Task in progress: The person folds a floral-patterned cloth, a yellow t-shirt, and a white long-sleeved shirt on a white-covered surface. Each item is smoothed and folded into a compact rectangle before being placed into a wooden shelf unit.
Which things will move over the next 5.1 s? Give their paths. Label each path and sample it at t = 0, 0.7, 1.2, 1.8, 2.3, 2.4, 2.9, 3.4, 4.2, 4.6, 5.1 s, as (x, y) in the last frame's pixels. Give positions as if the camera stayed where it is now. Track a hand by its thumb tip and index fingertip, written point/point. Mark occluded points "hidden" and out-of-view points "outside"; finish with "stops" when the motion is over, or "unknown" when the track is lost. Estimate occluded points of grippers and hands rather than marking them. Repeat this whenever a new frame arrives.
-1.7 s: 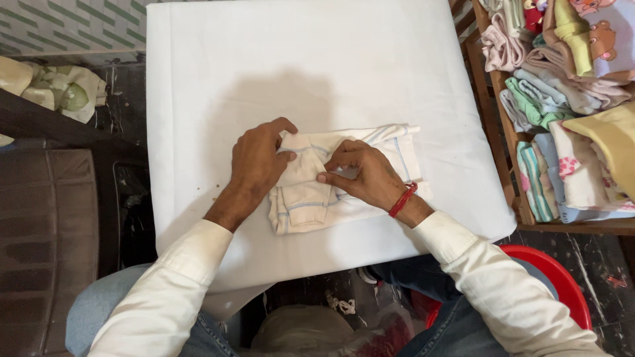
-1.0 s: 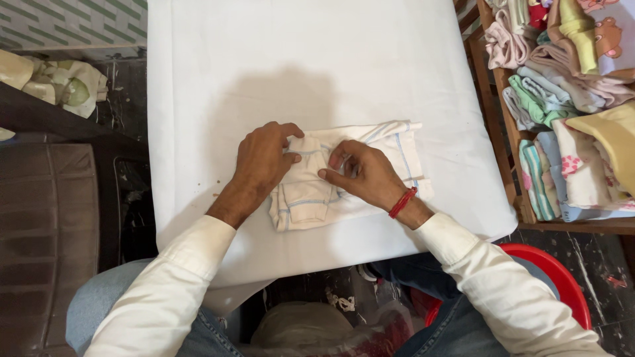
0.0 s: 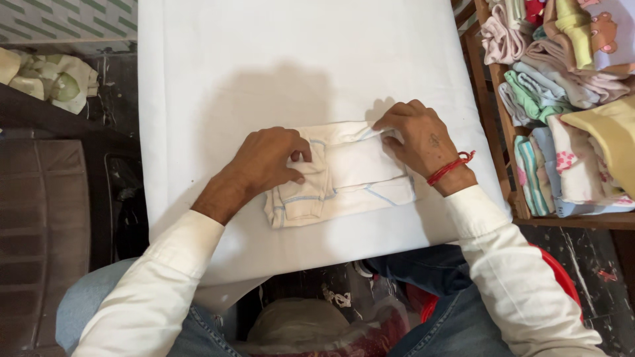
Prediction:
white baby shirt with blue and red appliqué: (339, 173) (340, 175) (337, 171) (344, 173) (353, 176) (353, 175) (361, 170) (347, 174) (317, 177) (317, 169) (337, 158)
left hand: (301, 184)/(304, 163) (316, 154)/(299, 152) (338, 182)/(322, 133) (336, 165)/(329, 134) (373, 138)/(392, 125) (390, 131)/(410, 120) (400, 131)/(421, 114) (353, 128)/(363, 118) (258, 146)/(281, 142) (299, 144)/(284, 125) (315, 145)/(283, 151)
right hand: (386, 139)/(378, 128) (385, 140)/(381, 132) (339, 159)/(359, 118) (395, 127)/(402, 107) (418, 192)/(447, 170) (415, 202)/(442, 177) (413, 198)/(434, 192) (368, 199)/(385, 187) (300, 232)/(302, 211) (317, 225)/(302, 201) (386, 156)/(380, 150)

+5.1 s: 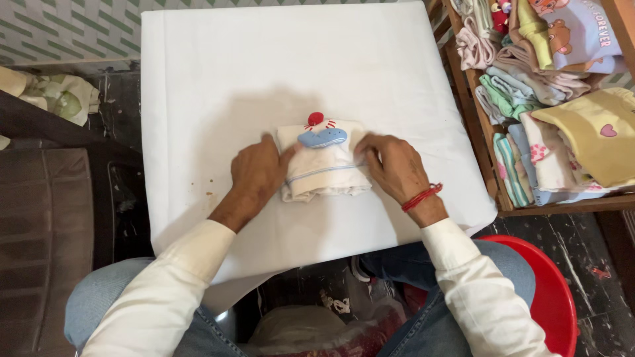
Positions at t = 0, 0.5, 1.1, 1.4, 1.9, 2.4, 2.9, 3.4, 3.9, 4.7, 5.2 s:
white baby shirt with blue and red appliqué: (322, 159) (321, 156) (322, 159) (322, 158) (322, 158) (323, 156) (324, 155) (323, 154) (325, 156) (329, 162) (336, 142)
left hand: (302, 147)/(271, 155) (323, 156)/(299, 119) (326, 149)/(318, 110) (322, 157)/(305, 120) (327, 170)/(317, 128) (332, 177)/(303, 119) (336, 182)/(314, 116) (333, 201)/(309, 121) (312, 171)/(273, 113) (300, 161)/(279, 129) (304, 167)/(302, 121)
right hand: (368, 154)/(363, 149) (328, 155)/(340, 118) (331, 149)/(336, 113) (330, 156)/(340, 121) (318, 168)/(328, 127) (325, 161)/(352, 123) (324, 159)/(352, 118) (318, 179)/(355, 132) (361, 153)/(375, 142) (355, 175)/(357, 158) (359, 166)/(357, 147)

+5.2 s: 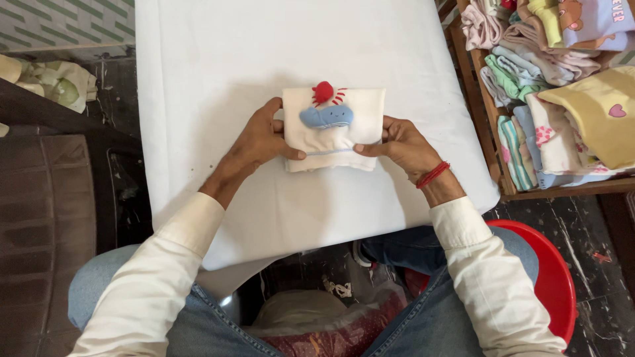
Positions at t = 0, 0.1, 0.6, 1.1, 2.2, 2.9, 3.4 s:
white baby shirt with blue and red appliqué: (332, 129) (332, 124) (330, 137) (327, 151) (325, 151) (328, 151) (333, 152)
left hand: (301, 155)/(298, 109) (301, 149)/(295, 102) (287, 137)/(303, 129) (317, 148)/(315, 109) (333, 172)/(296, 107) (338, 170)/(312, 115) (342, 171)/(316, 113)
right hand: (357, 153)/(354, 134) (358, 149)/(355, 129) (369, 149)/(357, 133) (348, 143)/(348, 110) (335, 145)/(366, 114) (339, 145)/(361, 113) (355, 141)/(384, 105)

